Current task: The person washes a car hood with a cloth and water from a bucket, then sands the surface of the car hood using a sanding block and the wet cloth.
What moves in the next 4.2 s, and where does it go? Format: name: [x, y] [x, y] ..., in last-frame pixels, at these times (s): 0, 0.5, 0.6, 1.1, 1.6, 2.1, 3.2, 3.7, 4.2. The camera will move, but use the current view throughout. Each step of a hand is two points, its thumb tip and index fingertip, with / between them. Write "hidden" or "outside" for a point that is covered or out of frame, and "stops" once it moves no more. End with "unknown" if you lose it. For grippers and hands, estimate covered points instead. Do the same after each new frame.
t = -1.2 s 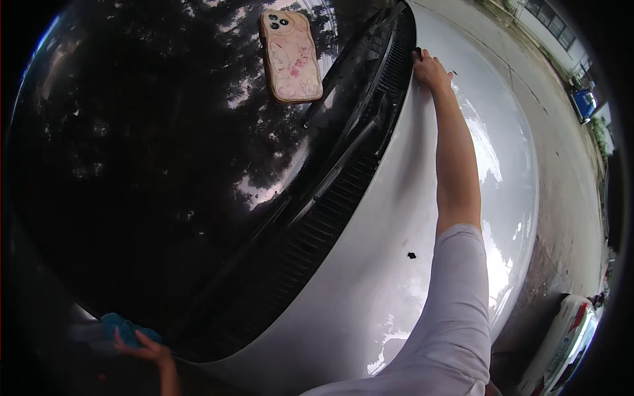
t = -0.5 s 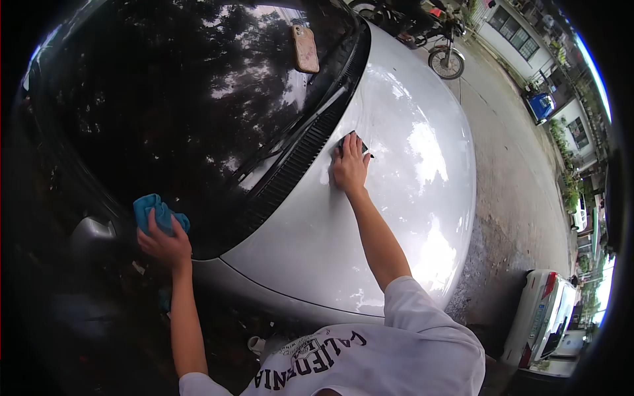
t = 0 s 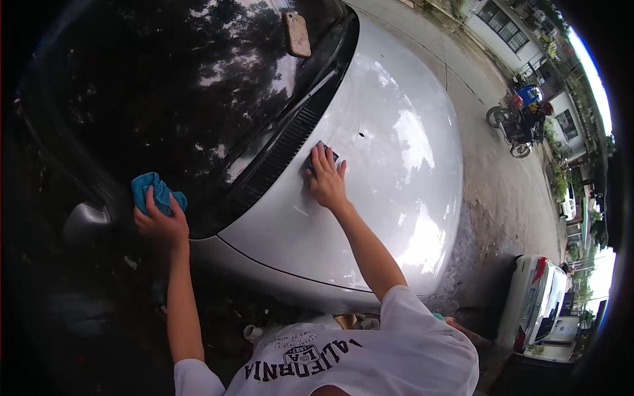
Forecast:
blue cloth: [156, 193] [148, 202] [146, 203] [156, 192] [193, 217] [318, 157] [331, 138] [410, 124] [349, 63]
black sanding block: [325, 154] [361, 56] [365, 52] [351, 89] [386, 161] [410, 231] stops
left hand: [168, 195]/[149, 187] [157, 203]/[139, 199] [155, 205]/[136, 200] [167, 195]/[147, 190] [205, 223]/[194, 215] [323, 151]/[320, 139] [335, 131]/[342, 130] [416, 126]/[423, 123] [364, 63]/[355, 46]
right hand: [307, 174]/[315, 149] [356, 56]/[362, 53] [359, 51]/[364, 49] [337, 91]/[347, 81] [338, 267]/[344, 241] [414, 241]/[421, 229] stops

